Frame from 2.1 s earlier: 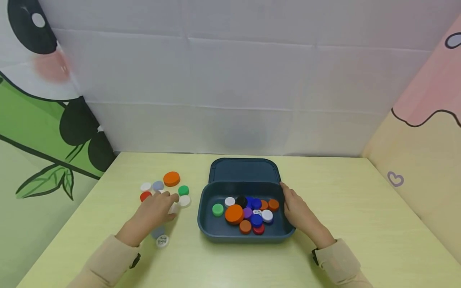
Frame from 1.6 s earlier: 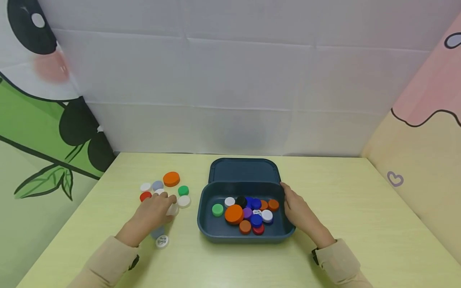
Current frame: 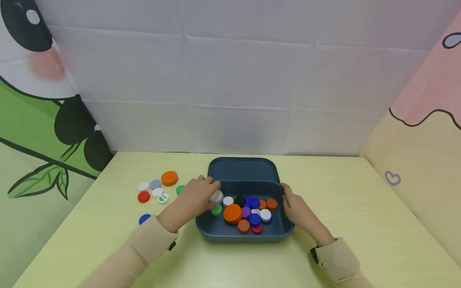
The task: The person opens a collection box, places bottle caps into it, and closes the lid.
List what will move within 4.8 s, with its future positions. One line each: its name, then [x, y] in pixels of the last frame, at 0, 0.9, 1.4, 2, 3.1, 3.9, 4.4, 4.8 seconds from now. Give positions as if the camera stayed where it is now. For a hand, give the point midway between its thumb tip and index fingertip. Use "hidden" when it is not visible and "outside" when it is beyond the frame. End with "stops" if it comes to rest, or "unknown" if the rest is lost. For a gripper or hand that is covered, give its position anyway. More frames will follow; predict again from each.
plain white bottle cap: [182, 200] [182, 200] [182, 200] hidden [183, 200] [189, 188] [213, 204] [218, 219]
left hand: [211, 197] [214, 201] [214, 202] [202, 193] [179, 200] [186, 189] [210, 204] [215, 218]

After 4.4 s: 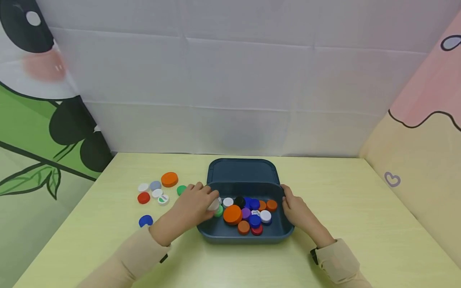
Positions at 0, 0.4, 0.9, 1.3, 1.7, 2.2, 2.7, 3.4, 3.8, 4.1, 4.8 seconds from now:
plain white bottle cap: [213, 205] [218, 220] [216, 225] stops
green bottle cap: [181, 190] [181, 190] [181, 190] [181, 190] [181, 190] [181, 190] [181, 190] [184, 191] [184, 190] [189, 186] [215, 201]
left hand: [210, 205] [215, 219] [213, 222] [214, 220] [212, 211] [193, 188] [179, 185] [177, 191] [178, 190] [183, 186] [209, 202]

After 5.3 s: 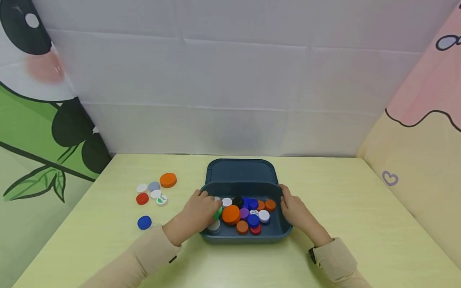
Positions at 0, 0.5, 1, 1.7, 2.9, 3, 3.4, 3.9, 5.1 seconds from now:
white bottle cap with dark print: [158, 243] [158, 243] [158, 243] hidden [163, 230] [163, 223] [183, 201] [215, 198] [222, 206]
left hand: [211, 214] [210, 213] [193, 205] [164, 236] [159, 232] [160, 225] [181, 203] [213, 200] [220, 205]

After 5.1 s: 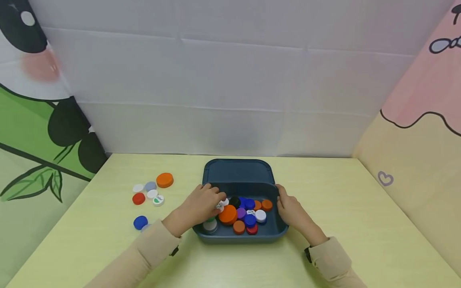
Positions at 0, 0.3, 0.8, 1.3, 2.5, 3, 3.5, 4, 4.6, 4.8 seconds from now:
pale blue bottle cap: [146, 228] [146, 228] [146, 228] [146, 228] [149, 227] [162, 212] [194, 199] [218, 214] [220, 229] [219, 229]
left hand: [216, 206] [209, 200] [178, 195] [152, 220] [148, 231] [159, 213] [190, 201] [215, 215] [215, 228] [214, 229]

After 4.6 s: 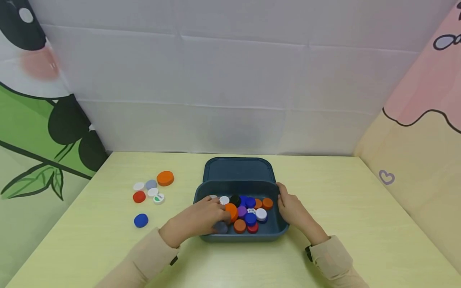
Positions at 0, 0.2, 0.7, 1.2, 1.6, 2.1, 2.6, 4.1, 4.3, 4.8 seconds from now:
dark blue bottle cap: [140, 220] [140, 220] [140, 220] [140, 220] [141, 220] [141, 220] [141, 221] [177, 200] [192, 199] [212, 215]
left hand: [216, 227] [216, 227] [215, 228] [213, 221] [196, 207] [157, 210] [140, 222] [175, 203] [189, 202] [210, 216]

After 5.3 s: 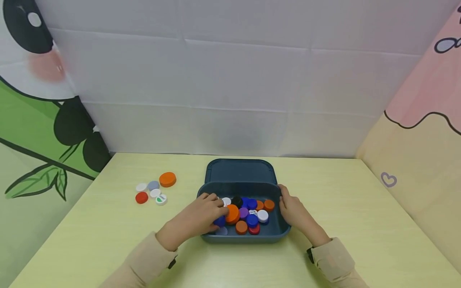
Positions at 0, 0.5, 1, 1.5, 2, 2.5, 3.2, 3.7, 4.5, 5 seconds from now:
white bottle cap with green logo: [161, 199] [161, 199] [161, 199] [161, 199] [161, 199] [161, 199] [161, 199] [168, 194] [204, 195] [222, 207]
left hand: [217, 222] [216, 225] [215, 223] [203, 206] [178, 196] [163, 198] [159, 200] [167, 195] [202, 197] [219, 209]

